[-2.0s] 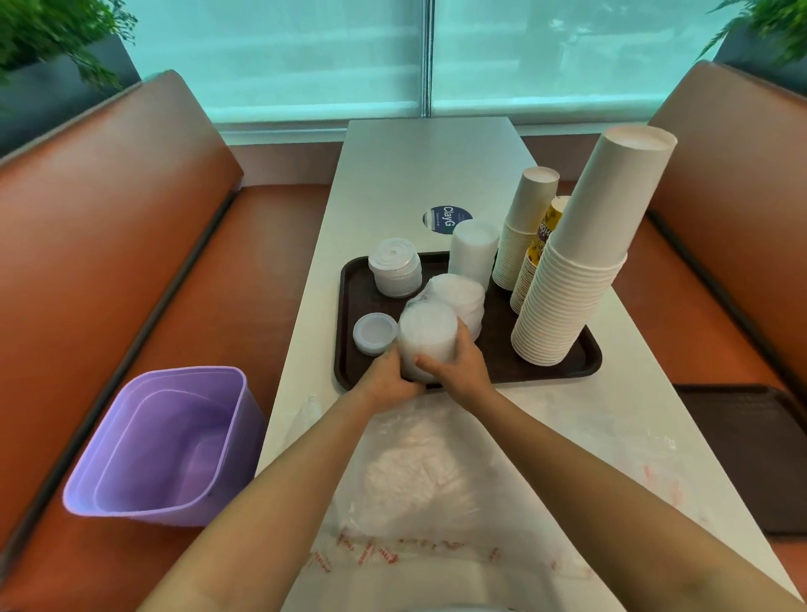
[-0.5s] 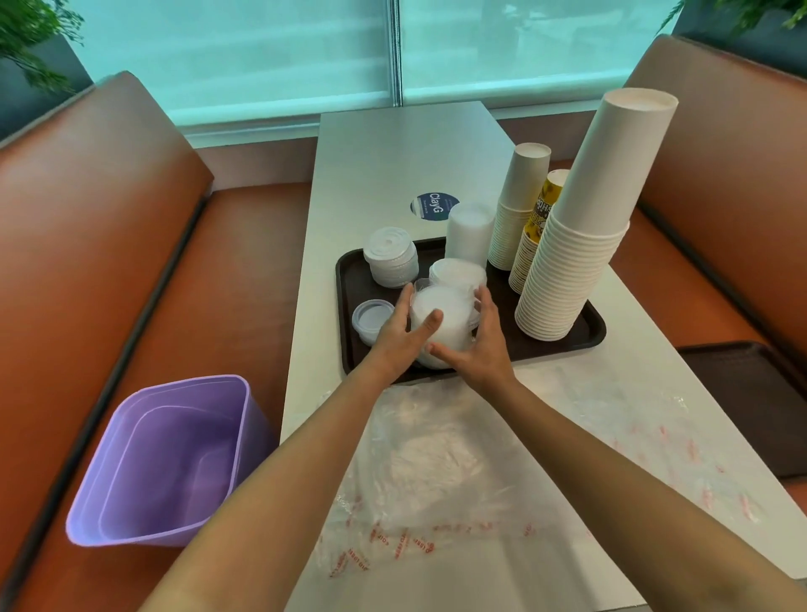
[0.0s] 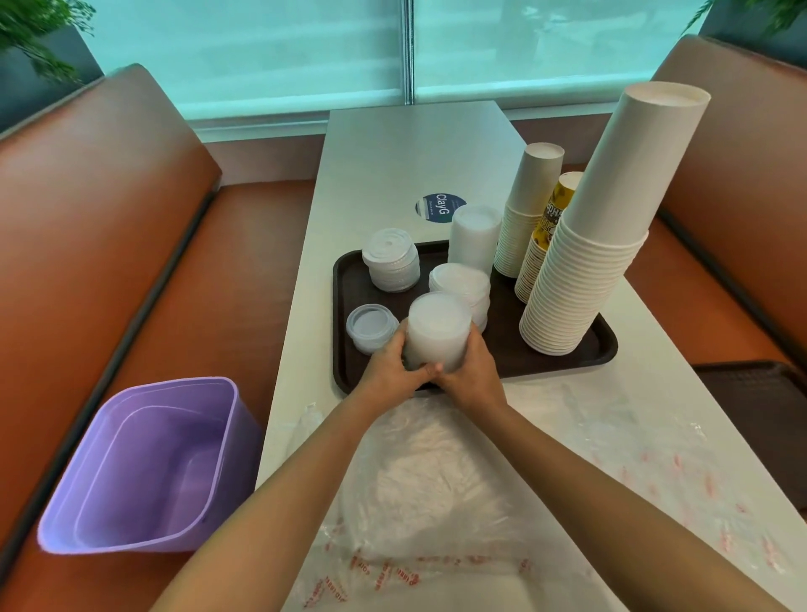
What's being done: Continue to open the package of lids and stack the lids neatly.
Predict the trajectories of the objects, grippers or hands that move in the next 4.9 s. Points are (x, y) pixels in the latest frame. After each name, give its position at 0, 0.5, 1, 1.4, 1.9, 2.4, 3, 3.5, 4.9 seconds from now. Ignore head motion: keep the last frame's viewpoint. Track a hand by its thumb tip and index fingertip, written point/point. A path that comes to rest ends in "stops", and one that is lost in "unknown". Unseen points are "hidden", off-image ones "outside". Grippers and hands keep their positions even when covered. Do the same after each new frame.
small bunch of white plastic lids: (439, 317) (446, 316) (447, 319) (382, 285) (374, 314) (381, 327) (379, 319) (380, 321) (363, 322)
left hand: (441, 365)/(420, 320) (465, 315)/(439, 277) (455, 320)/(455, 283) (377, 293)/(373, 268) (360, 334)/(378, 307) (394, 352)/(382, 314) (388, 350)/(381, 293) (390, 346)/(387, 299) (452, 345)/(444, 318)

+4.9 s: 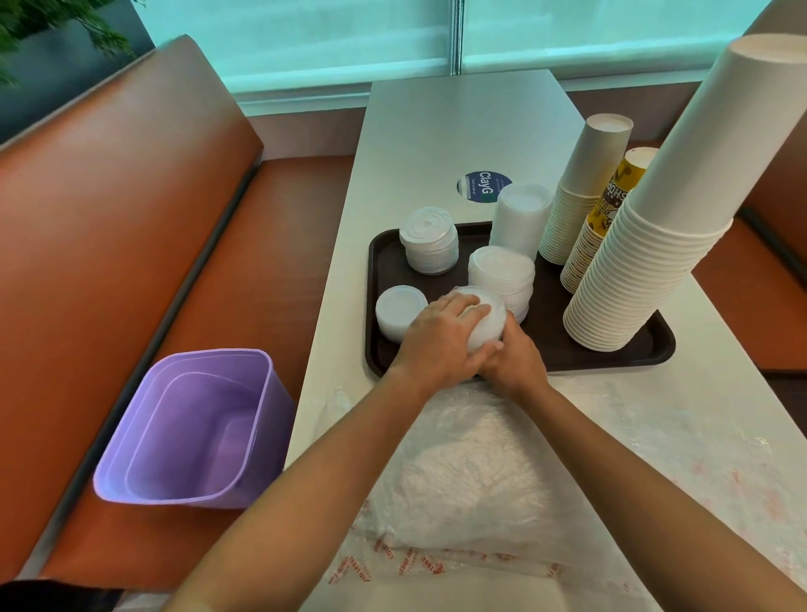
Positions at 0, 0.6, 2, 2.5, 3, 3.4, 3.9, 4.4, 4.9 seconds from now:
clear plastic lid bag: (479, 328) (470, 337) (464, 332) (465, 331) (464, 331) (463, 339) (459, 346) (463, 334) (464, 331)
small bunch of white plastic lids: (478, 312) (480, 319) (409, 297) (407, 298) (403, 291) (403, 291) (403, 291) (403, 291) hidden
small bunch of white plastic lids: hidden hidden (470, 320) (469, 321) (467, 317) (470, 322) (473, 322) (416, 259) (414, 291)
left hand: (490, 335)/(484, 305) (490, 320)/(476, 278) (403, 329)/(408, 301) (424, 326)/(422, 257) (439, 283)/(429, 244) (479, 327)/(482, 290) (470, 318)/(490, 294) (389, 279)/(411, 254) (423, 317)/(411, 285)

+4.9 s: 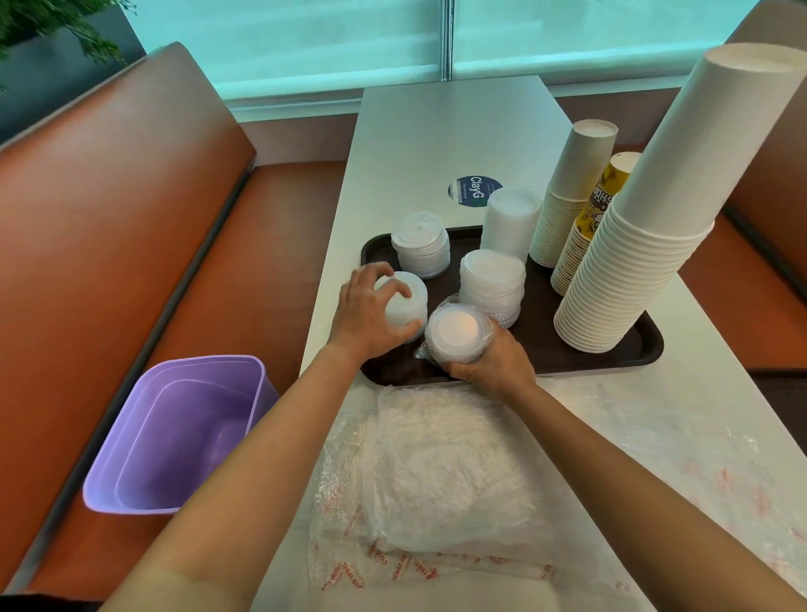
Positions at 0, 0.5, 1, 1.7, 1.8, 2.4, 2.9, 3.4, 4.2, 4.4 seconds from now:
clear plastic lid bag: (456, 334) (457, 336) (456, 335) (458, 348) (455, 349) (449, 351) (449, 352) (453, 339) stops
small bunch of white plastic lids: (458, 331) (458, 330) (456, 330) (460, 342) (459, 343) (456, 340) (458, 339) (430, 251) (394, 279) (393, 282)
left hand: (415, 321)/(402, 289) (415, 319)/(409, 267) (442, 259)/(441, 239) (466, 351)/(466, 313) (467, 353)/(467, 313) (461, 338)/(480, 309) (458, 347)/(470, 313) (428, 248)/(431, 217) (368, 300)/(398, 271) (396, 315)/(402, 284)

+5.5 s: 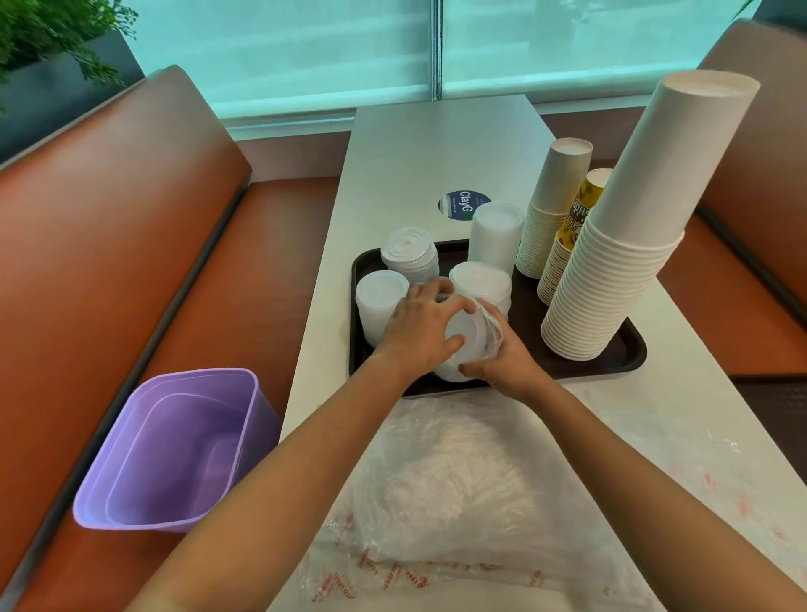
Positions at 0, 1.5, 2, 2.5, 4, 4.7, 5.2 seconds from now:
clear plastic lid bag: (470, 341) (477, 313) (468, 315) (469, 320) (462, 324) (465, 321) (474, 331)
small bunch of white plastic lids: (464, 337) (473, 317) (460, 316) (460, 302) (387, 283) (382, 277) (382, 277)
left hand: (467, 333)/(471, 299) (475, 332)/(477, 278) (463, 327)/(456, 278) (465, 304)/(464, 270) (410, 310)/(401, 249) (432, 233)/(437, 227) (469, 318)/(486, 278)
right hand: (460, 372)/(462, 303) (491, 280)/(457, 279) (474, 286)/(451, 281) (476, 284)/(454, 284) (487, 297)/(472, 296) (488, 293)/(471, 293) (487, 296)/(463, 292)

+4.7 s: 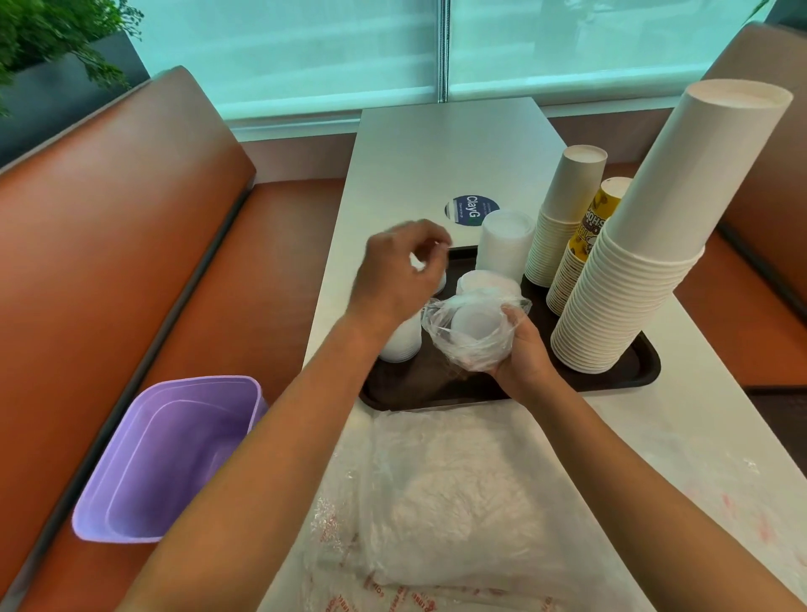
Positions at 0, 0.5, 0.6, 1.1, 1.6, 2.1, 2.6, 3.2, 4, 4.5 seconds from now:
clear plastic lid bag: (473, 332) (483, 344) (484, 343) (470, 353) (457, 363) (434, 351) (450, 356) (439, 371) (432, 377) (465, 326)
small bunch of white plastic lids: (477, 326) (482, 327) (481, 327) (422, 257) (385, 253) (420, 279) (373, 246) (389, 280) stops
left hand: (442, 245)/(447, 238) (479, 331)/(496, 290) (476, 333)/(491, 294) (412, 261)/(411, 243) (361, 271)/(379, 256) (403, 294)/(426, 280) (376, 240)/(361, 217) (392, 273)/(380, 260) (394, 278)/(401, 256) (465, 326)/(461, 300)
right hand: (497, 304)/(479, 303) (497, 308)/(472, 303) (499, 307)/(474, 304) (494, 323)/(472, 324) (469, 329)/(458, 326) (440, 283)/(425, 283) (444, 296)/(434, 289) (411, 330)/(419, 288) (404, 339)/(430, 291) (474, 296)/(458, 289)

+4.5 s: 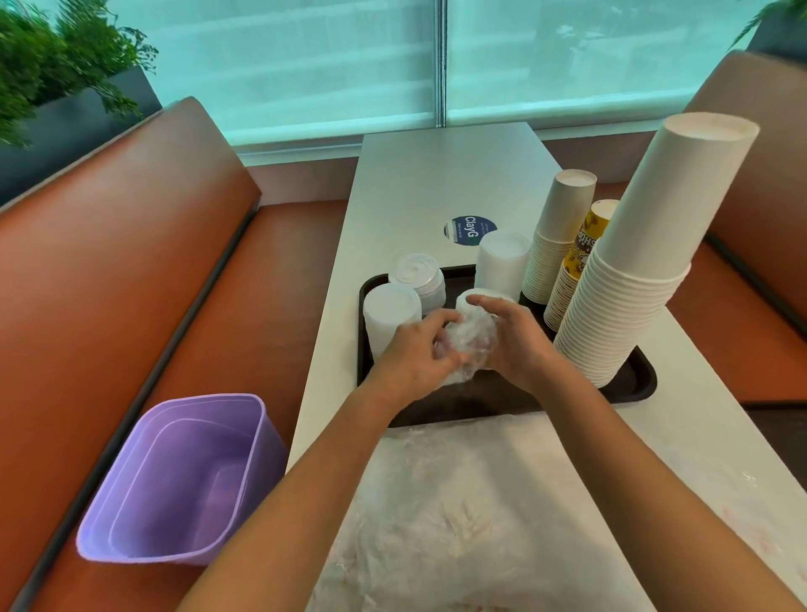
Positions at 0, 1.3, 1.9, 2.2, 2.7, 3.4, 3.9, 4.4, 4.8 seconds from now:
clear plastic lid bag: (465, 343) (438, 449) (422, 454) (439, 447) (498, 485) (522, 463) (531, 499) (551, 511) (515, 496)
left hand: (465, 343)/(460, 318) (420, 437)/(398, 434) (369, 412)/(370, 419) (354, 435)/(375, 440) (436, 422)/(439, 432) (407, 394)/(430, 406) (433, 410)/(460, 437) (435, 454)/(447, 476) (415, 457)/(424, 479)
right hand: (473, 314)/(458, 307) (514, 386)/(517, 395) (473, 466)/(441, 466) (567, 441)/(573, 447) (623, 415)/(603, 442) (646, 403)/(636, 424) (607, 460)/(597, 460) (670, 410)/(656, 423) (509, 548)/(496, 499)

